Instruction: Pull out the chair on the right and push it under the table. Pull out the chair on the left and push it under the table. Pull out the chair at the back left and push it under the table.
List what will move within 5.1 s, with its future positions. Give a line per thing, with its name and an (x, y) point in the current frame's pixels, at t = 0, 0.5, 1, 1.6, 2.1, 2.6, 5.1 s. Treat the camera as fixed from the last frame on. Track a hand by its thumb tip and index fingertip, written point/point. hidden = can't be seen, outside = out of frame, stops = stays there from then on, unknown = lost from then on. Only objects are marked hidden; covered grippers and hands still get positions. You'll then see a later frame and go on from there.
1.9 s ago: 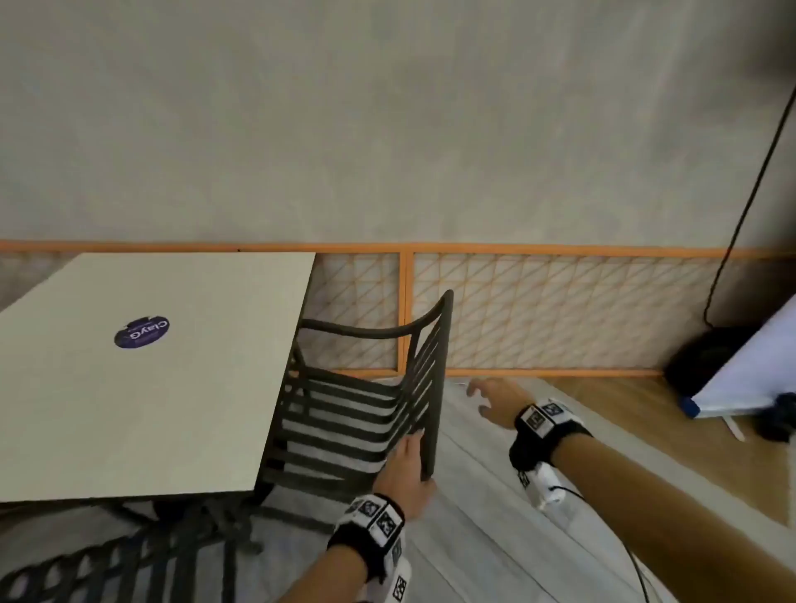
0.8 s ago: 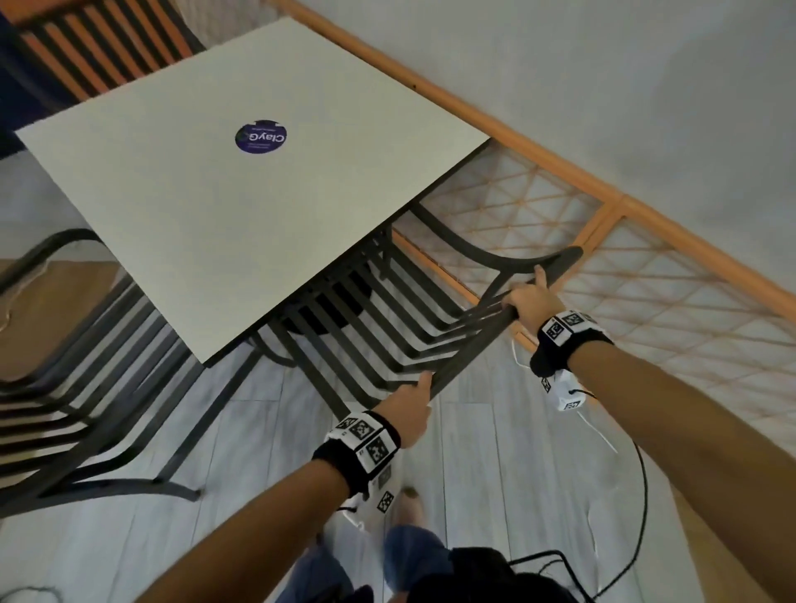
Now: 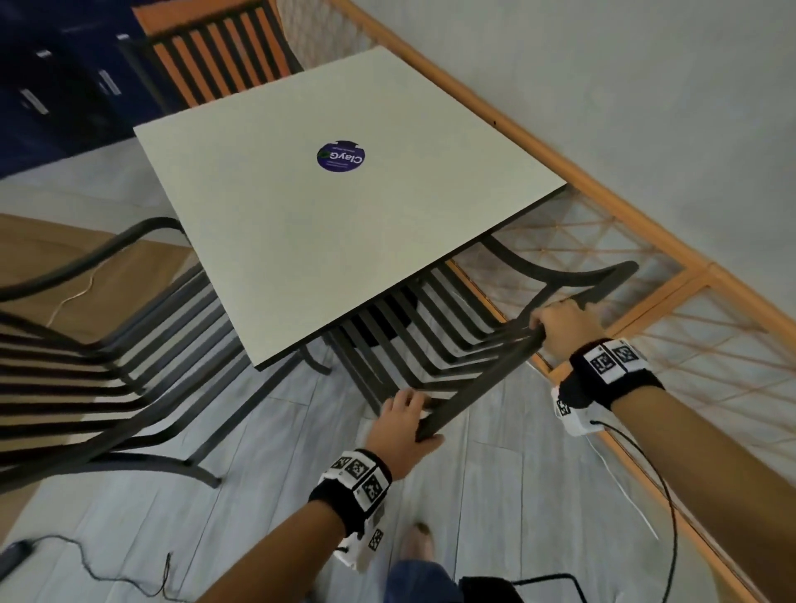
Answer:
dark slatted armchair: (454, 342) (471, 329) stops
dark slatted armchair: (124, 367) (124, 367) (124, 367) (10, 347) (7, 333) (27, 305) (88, 76)
right hand: (538, 338)/(531, 336) (238, 375)/(227, 374) outside outside outside outside (142, 37)/(172, 27)

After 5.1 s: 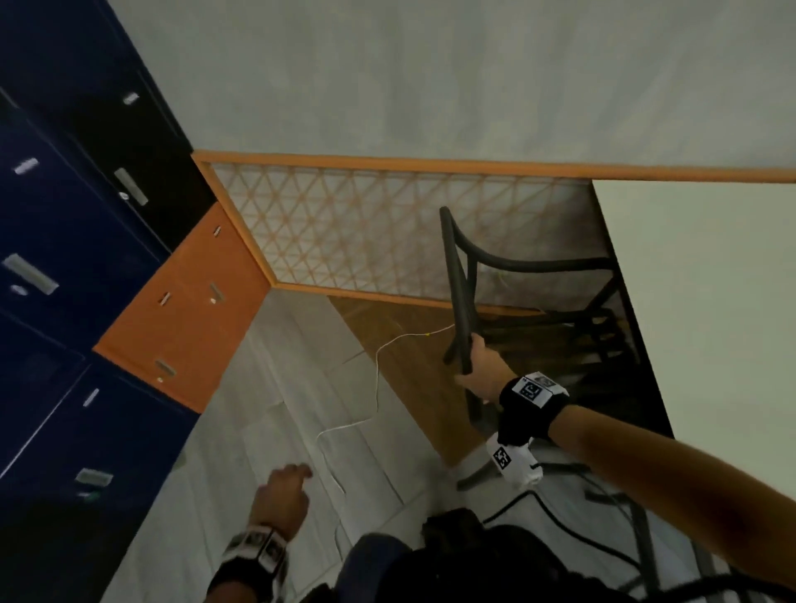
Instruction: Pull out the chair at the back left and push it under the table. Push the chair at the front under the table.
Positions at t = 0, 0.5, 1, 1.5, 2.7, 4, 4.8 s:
dark slatted armchair: (529, 329) (531, 350) (514, 330) (536, 316) (527, 325) (536, 325) (534, 326)
left hand: (298, 496)/(322, 473) (437, 282)/(467, 277) (442, 267)/(457, 275) (473, 256)/(485, 265) (515, 348)/(500, 280) (520, 376)/(513, 317) outside
right hand: (457, 378)/(476, 327) (456, 373)/(474, 343) (441, 348)/(455, 324) (475, 335)/(487, 312) (532, 421)/(534, 416) (573, 467)/(568, 416) outside

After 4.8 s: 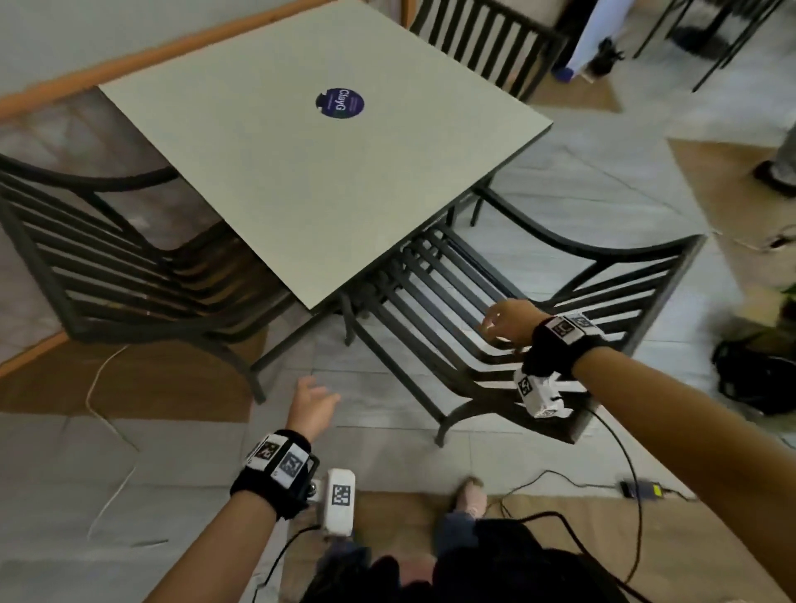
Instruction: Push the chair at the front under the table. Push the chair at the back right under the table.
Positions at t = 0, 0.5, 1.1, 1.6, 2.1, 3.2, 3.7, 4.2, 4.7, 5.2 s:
dark slatted armchair: (488, 52) (488, 52) (488, 52) (488, 52) (488, 52) (488, 52) (499, 56) (469, 83) stops
dark slatted armchair: (510, 323) (505, 333) (500, 338) (499, 340) (504, 335) (461, 308) stops
left hand: (336, 401)/(318, 379) (433, 358)/(407, 364) (430, 359)/(412, 353) (429, 365)/(405, 361) (456, 347)/(429, 355) (669, 102)/(647, 96) (572, 78)/(556, 76) (534, 97)/(519, 97) (539, 112)/(528, 109) (539, 106)/(524, 102)
right hand: (486, 333)/(484, 330) (536, 274)/(533, 274) (549, 249)/(548, 235) (571, 260)/(558, 248) (566, 252)/(559, 232) (659, 64)/(646, 50) (590, 19)/(578, 8) (535, 31)/(528, 5) (546, 43)/(539, 29) (542, 36)/(539, 29)

